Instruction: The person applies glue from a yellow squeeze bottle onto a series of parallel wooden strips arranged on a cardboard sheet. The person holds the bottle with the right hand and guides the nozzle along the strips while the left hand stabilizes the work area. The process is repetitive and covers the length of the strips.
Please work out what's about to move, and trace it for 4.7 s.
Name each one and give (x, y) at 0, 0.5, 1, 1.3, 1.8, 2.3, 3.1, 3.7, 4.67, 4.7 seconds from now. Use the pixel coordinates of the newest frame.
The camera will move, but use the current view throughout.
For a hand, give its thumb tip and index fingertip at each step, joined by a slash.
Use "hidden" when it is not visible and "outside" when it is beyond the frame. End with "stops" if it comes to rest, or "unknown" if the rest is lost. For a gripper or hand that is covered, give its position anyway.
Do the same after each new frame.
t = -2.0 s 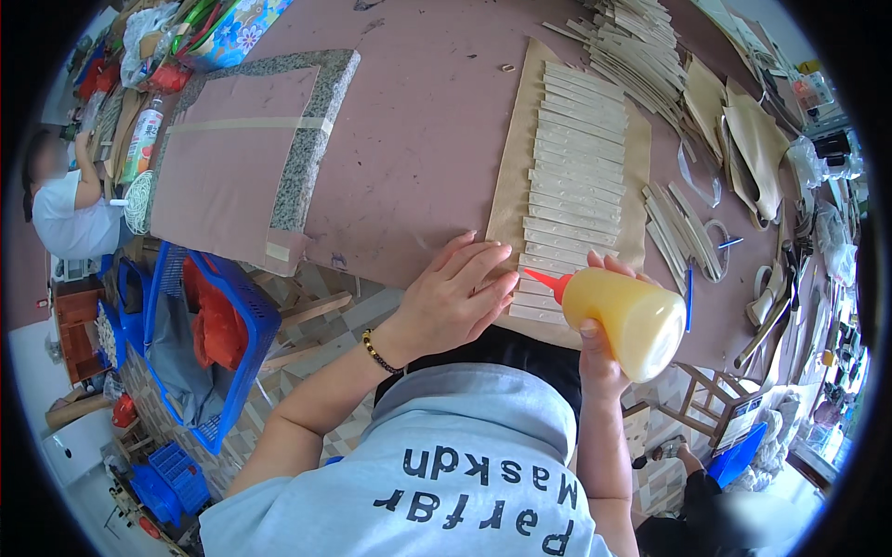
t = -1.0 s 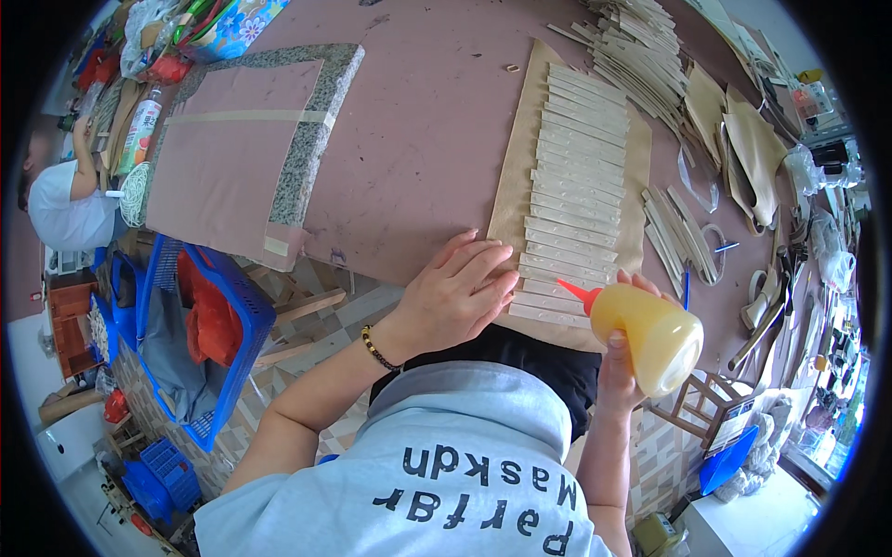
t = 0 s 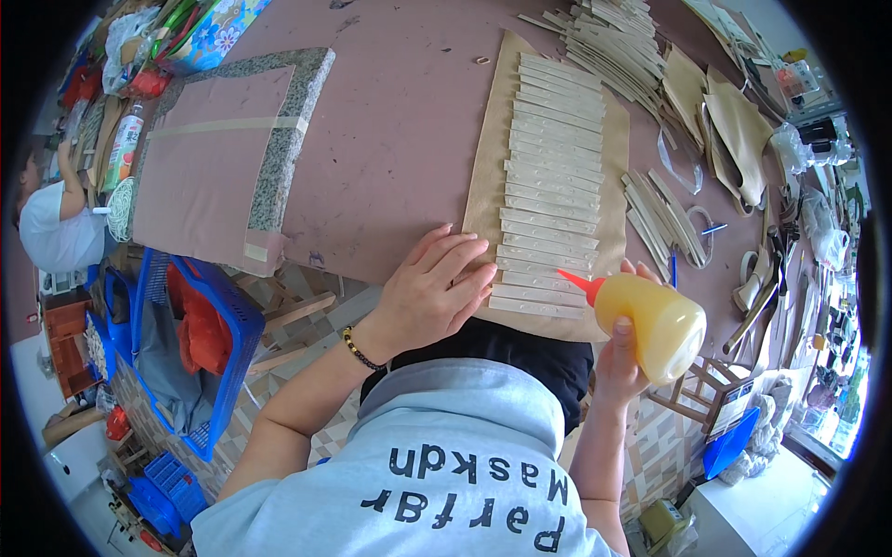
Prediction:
yellow glue squeeze bottle with red nozzle: (647, 320) (607, 309) (621, 312) (660, 321) (673, 329) (679, 344) (645, 329) (610, 317) stops
right hand: (618, 317)/(663, 277) (567, 315)/(625, 266) (593, 313)/(642, 269) (633, 313)/(672, 282) (652, 321)/(690, 293) (664, 343)/(695, 307) (625, 328)/(661, 289) (574, 321)/(624, 271) stops

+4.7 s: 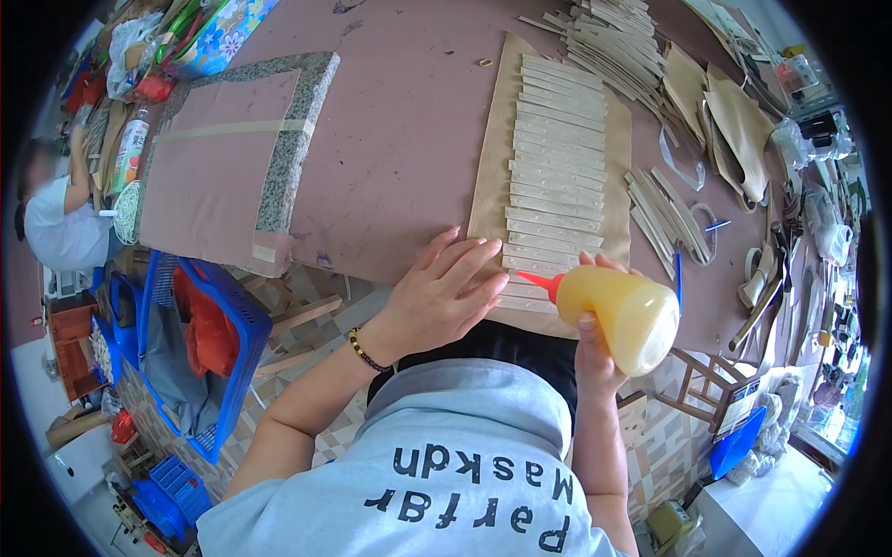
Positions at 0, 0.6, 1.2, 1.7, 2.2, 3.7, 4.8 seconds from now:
yellow glue squeeze bottle with red nozzle: (615, 312) (610, 311) (667, 339) (643, 329) (683, 353) (597, 329) (603, 329)
left hand: (489, 299)/(503, 279) (491, 298)/(503, 279) (491, 298)/(503, 279) (486, 297)/(501, 279) (486, 301)/(500, 280) (481, 309)/(494, 295) (480, 313)/(495, 300)
right hand: (577, 318)/(630, 268) (568, 317)/(624, 269) (642, 337)/(683, 300) (619, 329)/(660, 289) (667, 349)/(700, 316) (553, 339)/(609, 285) (556, 337)/(612, 283)

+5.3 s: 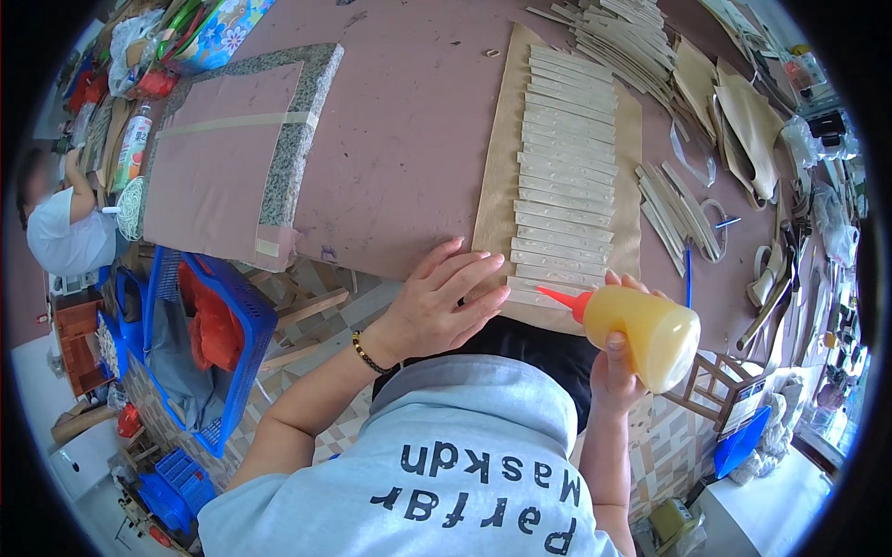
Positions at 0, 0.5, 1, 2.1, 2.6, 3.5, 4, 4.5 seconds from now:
yellow glue squeeze bottle with red nozzle: (640, 330) (681, 347) (655, 329) (686, 343) (629, 321) (676, 347) (669, 352) (683, 359)
right hand: (612, 338)/(656, 288) (663, 343)/(694, 309) (637, 332)/(670, 288) (664, 340)/(698, 306) (605, 326)/(646, 277) (654, 350)/(698, 310) (628, 364)/(686, 307) (655, 366)/(695, 324)

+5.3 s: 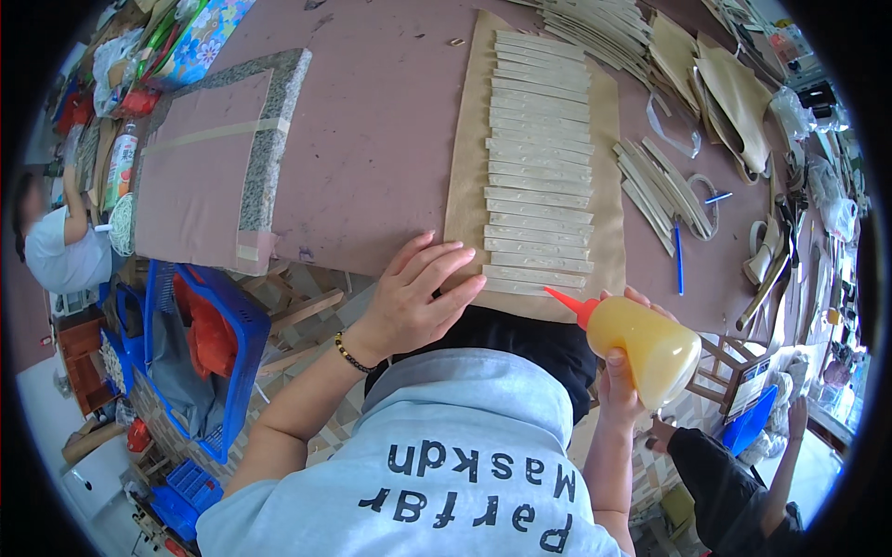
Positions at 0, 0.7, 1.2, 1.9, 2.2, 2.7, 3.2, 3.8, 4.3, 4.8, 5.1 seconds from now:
yellow glue squeeze bottle with red nozzle: (641, 344) (592, 332) (595, 340) (595, 342) (640, 355) (628, 350) (620, 348) (612, 345) (663, 356) stops
right hand: (609, 354)/(654, 303) (541, 349)/(595, 280) (537, 358)/(589, 288) (540, 359)/(594, 296) (601, 366)/(646, 307) (579, 361)/(642, 306) (570, 359)/(625, 299) (559, 358)/(612, 295) (632, 358)/(673, 316) (638, 364)/(677, 320) (646, 361)/(679, 323)

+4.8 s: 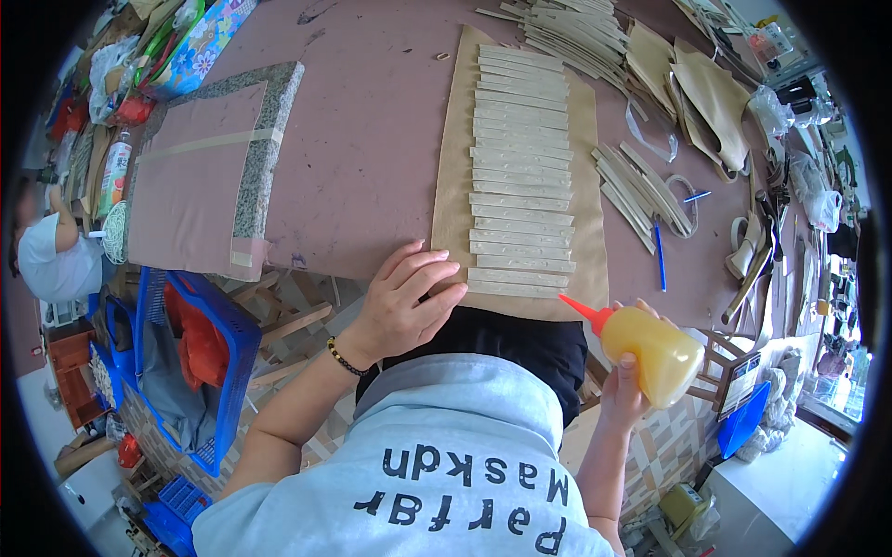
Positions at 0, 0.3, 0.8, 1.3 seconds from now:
yellow glue squeeze bottle with red nozzle: (649, 350) (654, 350) (616, 348) (715, 333)
right hand: (624, 356)/(661, 314) (633, 355)/(664, 317) (593, 357)/(628, 310) (726, 333)/(713, 303)

